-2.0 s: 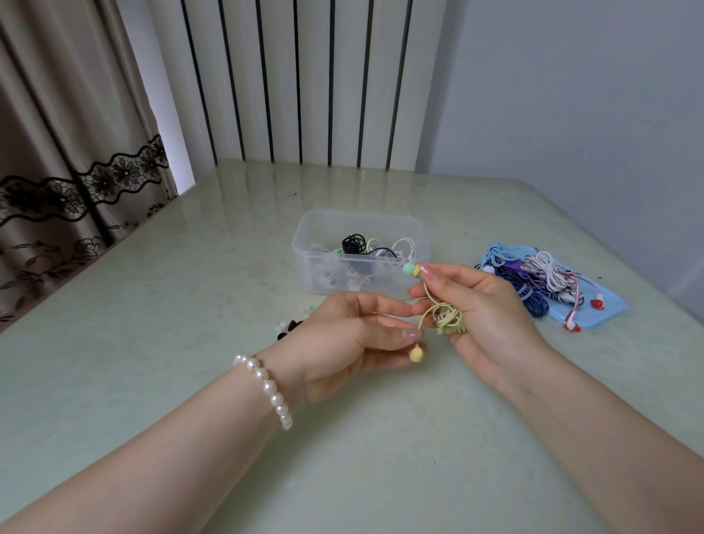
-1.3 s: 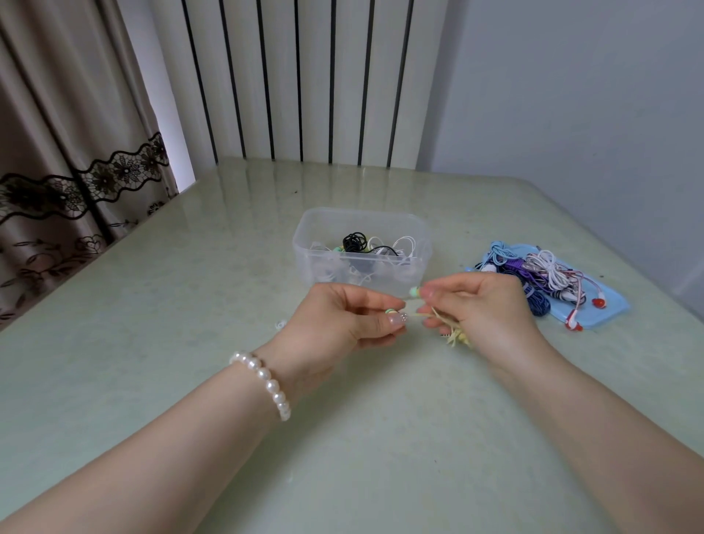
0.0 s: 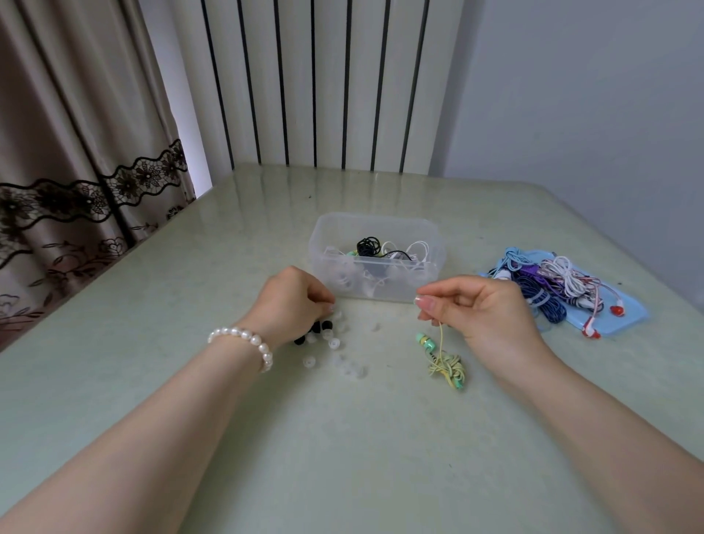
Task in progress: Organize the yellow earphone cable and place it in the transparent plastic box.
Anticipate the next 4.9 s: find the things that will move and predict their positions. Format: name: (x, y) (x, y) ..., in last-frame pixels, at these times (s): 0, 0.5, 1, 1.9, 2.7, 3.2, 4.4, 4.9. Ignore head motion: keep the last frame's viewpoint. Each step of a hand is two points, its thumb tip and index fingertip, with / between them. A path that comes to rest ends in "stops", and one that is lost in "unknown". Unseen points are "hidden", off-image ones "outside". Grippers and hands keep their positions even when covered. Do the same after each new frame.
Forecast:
yellow earphones: (445, 366) (446, 363) (444, 359) (439, 364) (440, 361) (431, 359) (415, 371) (426, 334)
green ear tip: hidden hidden (408, 302) (413, 308) (421, 295) (418, 296) (391, 311) (394, 296)
left hand: (331, 304)/(337, 306) (342, 286)/(344, 285) (399, 312)/(406, 302) (403, 317)/(410, 306) (406, 306)/(414, 291) (412, 310)/(421, 307) (387, 330)/(387, 307) (392, 305)/(399, 292)
right hand: (414, 303)/(414, 294) (420, 297)/(424, 291) (422, 302)/(411, 291) (416, 306)/(413, 298) (423, 296)/(421, 287) (423, 300)/(409, 295) (394, 366)/(416, 355) (416, 310)/(422, 322)

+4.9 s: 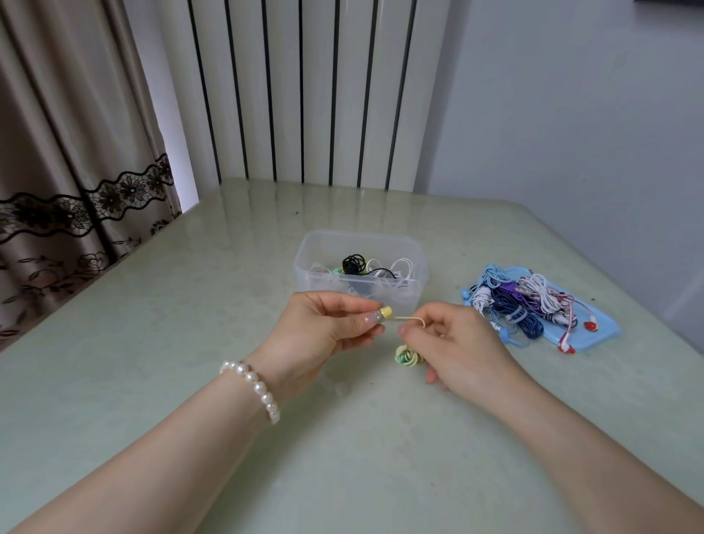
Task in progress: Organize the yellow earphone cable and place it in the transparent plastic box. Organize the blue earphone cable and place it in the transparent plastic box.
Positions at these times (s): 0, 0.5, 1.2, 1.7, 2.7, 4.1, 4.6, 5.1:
yellow earphones: (408, 352) (352, 221) (323, 268) stops
light blue earphones: (493, 276) (493, 277) (494, 277) (506, 226) (397, 316) (423, 379) (421, 372) (424, 366)
purple earphones: (510, 288) hidden hidden (495, 265) (457, 377) stops
clear silicone ear tip: hidden hidden hidden hidden hidden (358, 345) (357, 344) (384, 323)
left hand: (376, 323)/(382, 311) (348, 307)/(349, 307) (366, 336)/(368, 338) (367, 325)/(368, 326) (387, 318)/(400, 319) (320, 319)/(321, 312) (360, 340)/(362, 324) (385, 333)/(381, 319)
right hand: (399, 328)/(405, 340) (351, 209)/(359, 210) (487, 280)/(496, 270) (531, 194)/(526, 203) (416, 327)/(427, 331) (396, 350)/(391, 335) (397, 338)/(389, 325) (412, 319)/(405, 312)

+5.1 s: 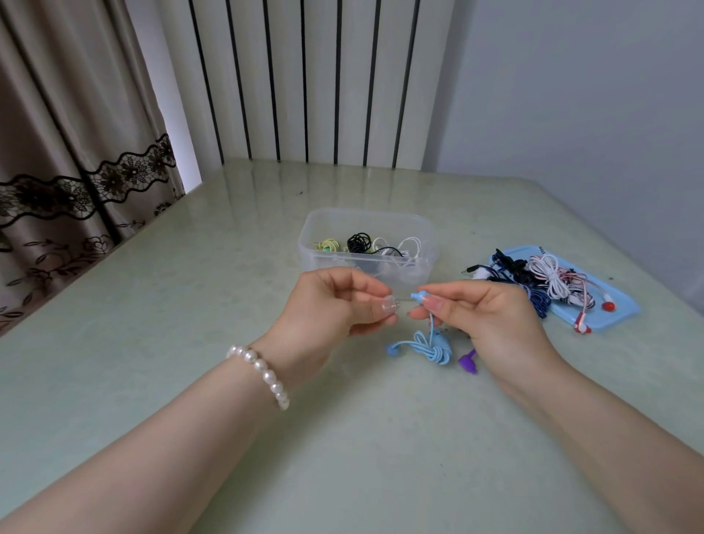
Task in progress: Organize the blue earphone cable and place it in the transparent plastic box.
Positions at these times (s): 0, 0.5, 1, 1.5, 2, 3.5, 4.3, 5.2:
light blue earphones: (432, 346) (436, 338) (435, 344) (432, 349) (434, 351) (431, 349) (449, 344) (446, 351)
clear silicone ear tip: (392, 302) (402, 301) (405, 300) (403, 302) (407, 305) (422, 296) (439, 267) (425, 290)
left hand: (392, 312)/(388, 298) (397, 306)/(397, 297) (401, 307)/(407, 302) (397, 305)/(405, 301) (402, 311)/(410, 306) (410, 311)/(427, 291) (424, 354)/(431, 342) (425, 345)/(421, 335)
right hand: (420, 298)/(413, 291) (419, 297)/(411, 270) (412, 303)/(408, 288) (411, 304)/(405, 290) (412, 304)/(409, 301) (425, 291)/(420, 294) (453, 275)/(437, 271) (431, 291)/(424, 290)

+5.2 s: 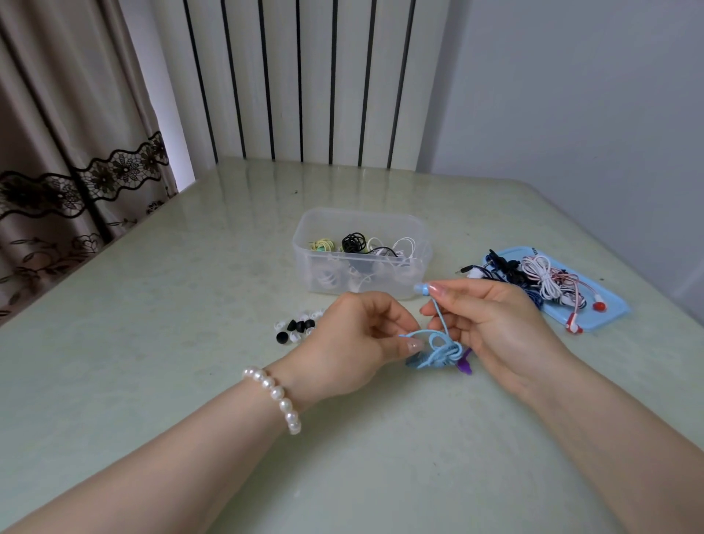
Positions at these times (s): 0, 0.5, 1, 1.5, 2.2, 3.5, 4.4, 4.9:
light blue earphones: (440, 350) (420, 357) (427, 359) (438, 353) (446, 347) (437, 354) stops
clear silicone ear tip: hidden hidden (342, 370) (342, 373) (400, 300) (401, 306) (394, 288) (403, 296)
left hand: (419, 345)/(415, 335) (397, 317)/(409, 306) (354, 328)/(359, 325) (350, 377)/(358, 364) (389, 313)/(400, 298) (393, 318)/(401, 302) (389, 293)/(397, 281) (402, 307)/(406, 300)
right hand: (425, 291)/(418, 289) (412, 287)/(410, 308) (421, 296)/(416, 282) (447, 282)/(436, 262) (418, 299)/(413, 286) (408, 303)/(405, 296) (411, 287)/(405, 281) (411, 292)/(403, 286)

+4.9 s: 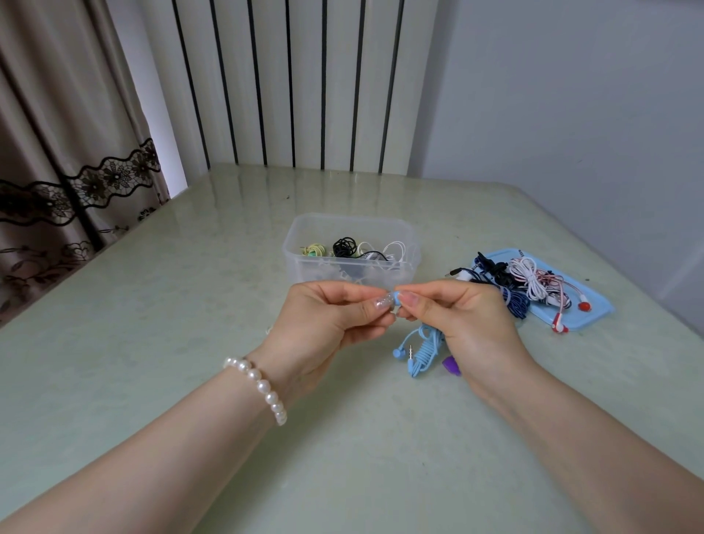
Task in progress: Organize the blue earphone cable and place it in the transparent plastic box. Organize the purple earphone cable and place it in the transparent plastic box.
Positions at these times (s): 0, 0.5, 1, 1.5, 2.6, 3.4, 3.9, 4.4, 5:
light blue earphones: (424, 350) (406, 339) (393, 230) (354, 245) (350, 250) stops
purple earphones: (451, 364) (451, 364) (451, 364) (451, 364) (436, 348) (408, 345) (415, 350) (414, 344) (404, 347)
clear silicone ear tip: (391, 299) (366, 290) hidden hidden hidden hidden hidden hidden hidden
clear silicone ear tip: hidden hidden (322, 369) (322, 369) (322, 369) (324, 372) (366, 310) (376, 305) (377, 311)
left hand: (390, 310)/(394, 303) (365, 292)/(367, 290) (333, 260)/(343, 267) (328, 271)/(334, 278) (313, 308)/(318, 311) (327, 383)/(337, 362) (363, 321)/(360, 307) (367, 313)/(369, 303) (372, 321)/(374, 309)
right hand: (399, 295)/(391, 290) (408, 330)/(404, 308) (410, 213)/(416, 207) (353, 234)/(360, 228) (432, 370)/(431, 361) (375, 325)/(373, 310) (387, 327)/(389, 304) (400, 307)/(394, 290) (389, 310)/(387, 294)

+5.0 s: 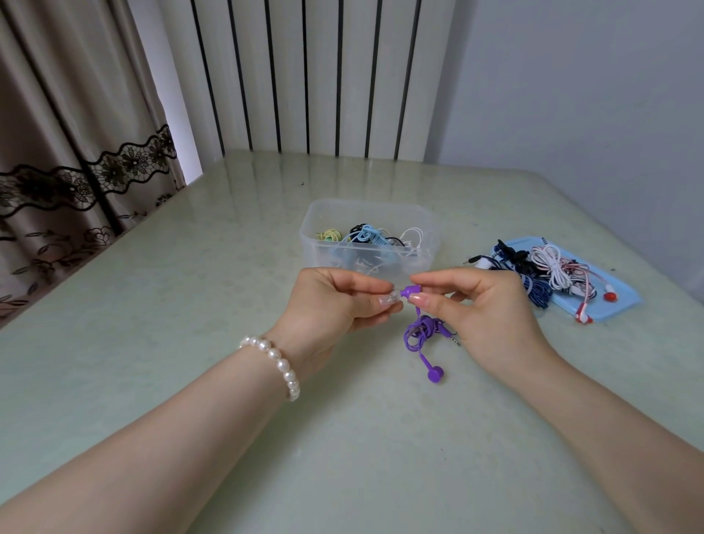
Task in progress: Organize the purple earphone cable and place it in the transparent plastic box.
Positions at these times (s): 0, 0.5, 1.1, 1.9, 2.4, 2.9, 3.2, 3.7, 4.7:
left hand: (390, 307)/(392, 294) (390, 304)/(395, 294) (396, 304)/(403, 293) (397, 304)/(408, 293) (392, 295)/(393, 281) (394, 293)/(394, 281) (401, 297)/(406, 285) (405, 302)/(413, 288) (410, 294)/(415, 283)

